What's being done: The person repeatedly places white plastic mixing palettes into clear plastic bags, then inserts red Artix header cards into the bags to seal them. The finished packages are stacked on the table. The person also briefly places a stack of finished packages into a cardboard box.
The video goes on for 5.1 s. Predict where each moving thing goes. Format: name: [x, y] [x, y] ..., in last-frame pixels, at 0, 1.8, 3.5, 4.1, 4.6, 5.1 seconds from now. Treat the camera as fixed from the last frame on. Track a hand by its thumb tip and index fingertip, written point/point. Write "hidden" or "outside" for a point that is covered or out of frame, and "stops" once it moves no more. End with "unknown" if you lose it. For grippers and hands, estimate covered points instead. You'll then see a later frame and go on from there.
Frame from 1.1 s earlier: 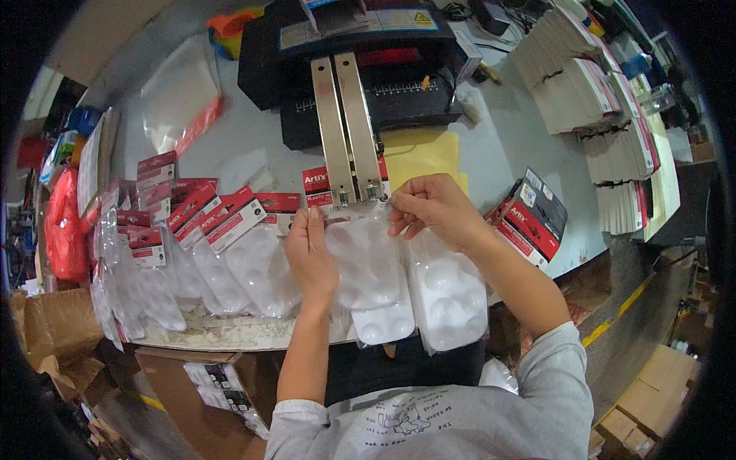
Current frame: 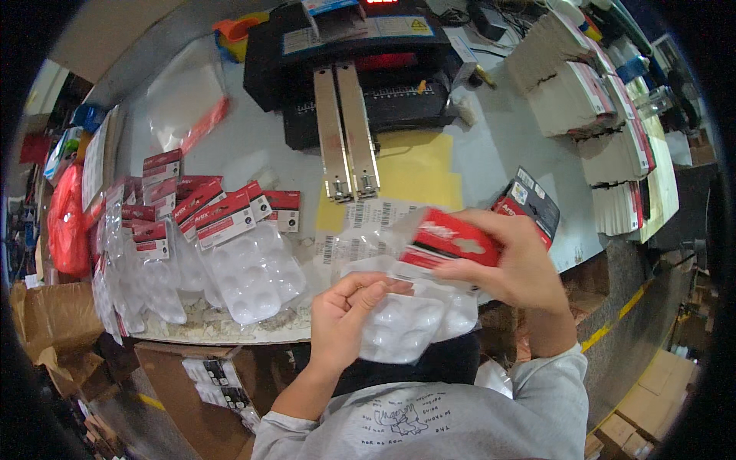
bagged white mixing palette: [400, 323] [367, 261] [248, 277] stops
red Artix header card: [451, 245] [341, 187] [233, 215] stops
bagged white mixing palette: hidden [378, 316] [380, 320] [365, 314] [366, 277] [360, 262]
red Artix header card: hidden hidden [401, 247] [364, 248] [350, 202] [343, 183]
left hand: [381, 285]/[391, 278] [315, 219]/[326, 226] [359, 285]/[368, 278] [322, 269]/[334, 272] [315, 223]/[326, 237] [311, 212]/[323, 221]
right hand: [443, 275]/[451, 232] [394, 203]/[396, 214] [383, 273]/[397, 243] [400, 265]/[411, 260] [393, 213]/[393, 231] [399, 193]/[404, 195]

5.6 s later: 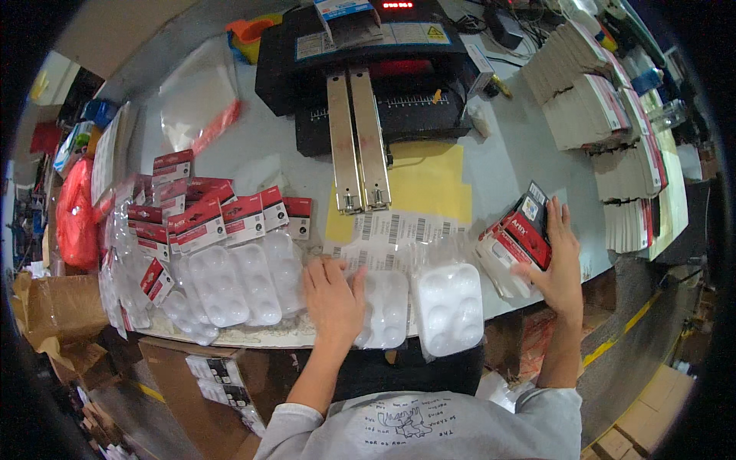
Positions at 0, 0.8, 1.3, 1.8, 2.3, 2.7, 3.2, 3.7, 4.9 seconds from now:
bagged white mixing palette: [382, 308] [379, 338] [383, 331] [372, 316] [369, 304] [365, 269] [239, 282] [223, 284] [223, 284]
red Artix header card: [520, 239] [410, 271] [401, 271] [371, 253] [363, 238] [353, 198] [204, 225] stops
bagged white mixing palette: [450, 307] [450, 307] [450, 307] [450, 307] [450, 307] [450, 307] [450, 307] [441, 306] [390, 341]
red Artix header card: hidden hidden hidden hidden hidden hidden [519, 241] [520, 244] [415, 281]
left hand: [356, 277]/[339, 268] [369, 300]/[372, 297] [364, 290]/[369, 290] [329, 275]/[343, 282] [328, 258]/[340, 266] [321, 214]/[329, 234] [185, 243]/[171, 239] [404, 275]/[391, 275] [377, 299]/[382, 300]
right hand: [509, 270]/[555, 202] [404, 287]/[416, 265] [401, 286]/[410, 260] [412, 280]/[422, 288] [407, 257]/[408, 273] [403, 211]/[400, 226] [507, 255]/[551, 185] [505, 260]/[531, 213] [404, 298]/[418, 273]

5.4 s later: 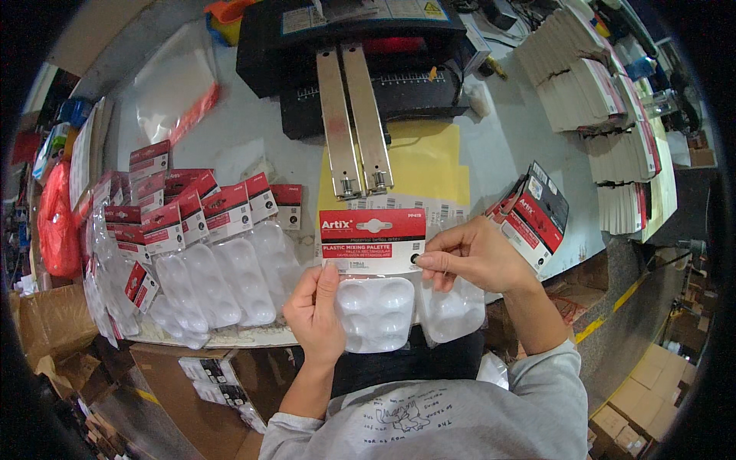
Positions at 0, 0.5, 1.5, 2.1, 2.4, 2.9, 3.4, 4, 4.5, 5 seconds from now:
bagged white mixing palette: [375, 313] [375, 299] [226, 284] [222, 277] stops
red Artix header card: [371, 240] [360, 225] [201, 208] stops
bagged white mixing palette: [452, 310] [452, 310] [452, 310] [442, 295] [397, 300] [352, 282] stops
metal staple magazine rail: hidden hidden hidden hidden hidden [349, 188] [353, 197] [358, 239] stops
metal staple magazine rail: hidden hidden hidden hidden hidden [379, 180] [380, 190] [384, 226] stops
left hand: [328, 266]/[341, 273] [322, 244]/[333, 261] [171, 245]/[170, 242] [416, 260]/[402, 260] [370, 256]/[367, 249] [341, 198]/[337, 182] [348, 207]/[345, 200] [359, 279]/[355, 269] [352, 294]/[348, 293] [358, 309]/[341, 291]
right hand: [421, 261]/[427, 272] [406, 237]/[407, 248] [504, 253]/[548, 185] [511, 240]/[551, 180] [511, 241]/[548, 184] [383, 186]/[376, 153] [383, 180]/[376, 153] [407, 225]/[403, 220] [373, 8]/[390, 11] [423, 284]/[426, 277]

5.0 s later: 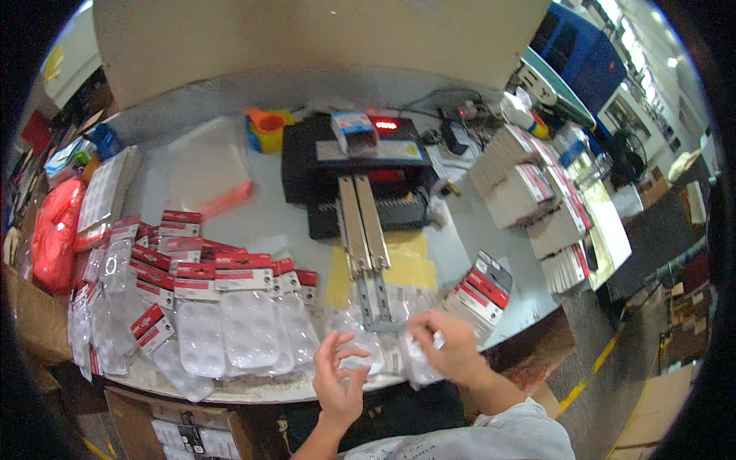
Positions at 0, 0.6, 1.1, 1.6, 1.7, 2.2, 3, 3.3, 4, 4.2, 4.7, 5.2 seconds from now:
bagged white mixing palette: [354, 343] [354, 343] [354, 343] [354, 343] [354, 343] [354, 343] [354, 343] [354, 343] [364, 344] [363, 336] [394, 367] [390, 371]
red Artix header card: [483, 293] [483, 293] [483, 293] [483, 293] [483, 293] [483, 293] [483, 293] [483, 293] [475, 292] [476, 288] [482, 289] [506, 278]
strip of staples: [389, 327] [411, 320] [381, 300] hidden hidden hidden hidden hidden hidden hidden hidden hidden
strip of staples: [389, 328] [362, 356] [366, 355] [357, 356] [363, 358] [368, 312] hidden hidden hidden hidden hidden hidden
metal staple magazine rail: [365, 301] [365, 301] [365, 301] [365, 301] [365, 301] [367, 306] [361, 276] [360, 278] hidden hidden hidden hidden
metal staple magazine rail: [382, 298] [382, 298] [382, 298] [382, 298] [382, 298] [382, 298] [381, 297] [378, 276] hidden hidden hidden hidden
left hand: [363, 357]/[349, 345] [353, 360]/[343, 359] [352, 358]/[345, 358] [338, 351]/[336, 359] [351, 352]/[344, 356] [376, 338]/[361, 330] [351, 279]/[334, 275] [341, 293]/[328, 288] [331, 318]/[321, 323] [319, 326]/[322, 329] [375, 341]/[379, 334] [372, 344]/[380, 342]
right hand: [411, 331]/[412, 326] [412, 333]/[424, 322] [384, 315]/[390, 305] [389, 362]/[381, 330] [392, 368]/[375, 354] [378, 310]/[370, 294] [388, 332]/[394, 319] [381, 282]/[398, 261] [468, 310]/[494, 260] [465, 311]/[496, 255] [468, 304]/[489, 266] [491, 285]/[503, 268]

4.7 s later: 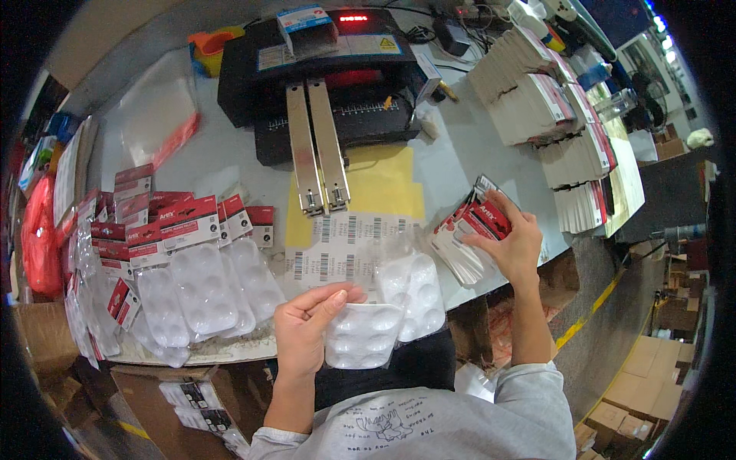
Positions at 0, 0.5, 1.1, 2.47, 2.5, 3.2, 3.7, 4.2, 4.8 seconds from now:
bagged white mixing palette: [362, 332] [359, 334] [369, 335] [335, 274] [335, 284] [176, 298] stops
red Artix header card: [483, 224] [515, 215] [386, 261] [312, 201] [318, 206] [153, 234] stops
bagged white mixing palette: [415, 294] [415, 294] [415, 294] [415, 294] [415, 294] [410, 296] [372, 327] [360, 329] [335, 306]
red Artix header card: hidden hidden hidden [482, 235] [482, 235] [480, 224] [410, 253] [369, 269] [320, 241]
left hand: [342, 296]/[348, 284] [339, 298]/[352, 292] [352, 294]/[361, 292] [285, 234]/[291, 248] [286, 238]/[291, 252] [385, 270]/[368, 268] [355, 294]/[366, 288] [335, 296]/[340, 297] [288, 262]/[300, 275]
right hand: [465, 241]/[494, 195] [495, 221]/[511, 199] [375, 278]/[389, 254] [366, 215]/[362, 218] [370, 216]/[366, 217] [471, 249]/[496, 199] [406, 281]/[410, 245] [372, 286]/[379, 255] [370, 254]/[368, 267]

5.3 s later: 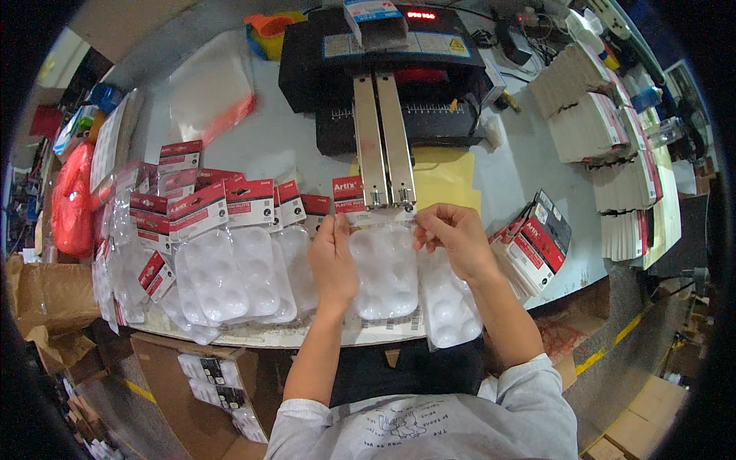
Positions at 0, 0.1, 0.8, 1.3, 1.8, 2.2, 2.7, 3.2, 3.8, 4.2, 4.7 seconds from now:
bagged white mixing palette: [258, 271] [258, 271] [258, 271] [260, 281] [348, 333] [364, 277] [362, 276] [345, 291] [216, 285] stops
red Artix header card: [250, 202] [250, 202] [250, 202] [247, 210] [331, 255] [351, 197] [348, 196] [329, 211] [191, 224] stops
bagged white mixing palette: [383, 273] [385, 273] [229, 286] [221, 281] [213, 280] [213, 280] [213, 280] [213, 280] hidden hidden hidden
red Artix header card: [373, 197] [374, 197] [179, 224] [201, 213] [182, 225] [182, 225] [182, 225] [182, 225] hidden hidden hidden
bagged white mixing palette: [452, 305] [452, 305] [452, 305] [452, 305] [452, 305] [452, 305] [452, 305] [452, 305] [452, 305] [448, 311] [388, 301]
red Artix header card: [532, 251] [532, 251] [532, 251] [532, 251] [532, 251] [532, 251] [532, 251] [532, 243] [532, 234] [544, 227] [556, 243]
left hand: [339, 214]/[347, 232] [339, 213]/[347, 232] [225, 262]/[180, 245] [264, 280]/[237, 241] [314, 268]/[318, 256] [331, 216]/[339, 215] [328, 216]/[336, 215] [308, 232]/[305, 235] [451, 285]/[424, 278] [443, 275]/[430, 276] [360, 270]/[335, 253]
right hand: [419, 214]/[416, 225] [419, 213]/[415, 224] [313, 260]/[312, 263] [261, 248]/[277, 250] [366, 291]/[378, 294] [423, 224]/[419, 225] [420, 172]/[421, 163] [501, 212]/[526, 181] [520, 256]/[550, 202] [536, 237]/[551, 204] [541, 238]/[554, 212]

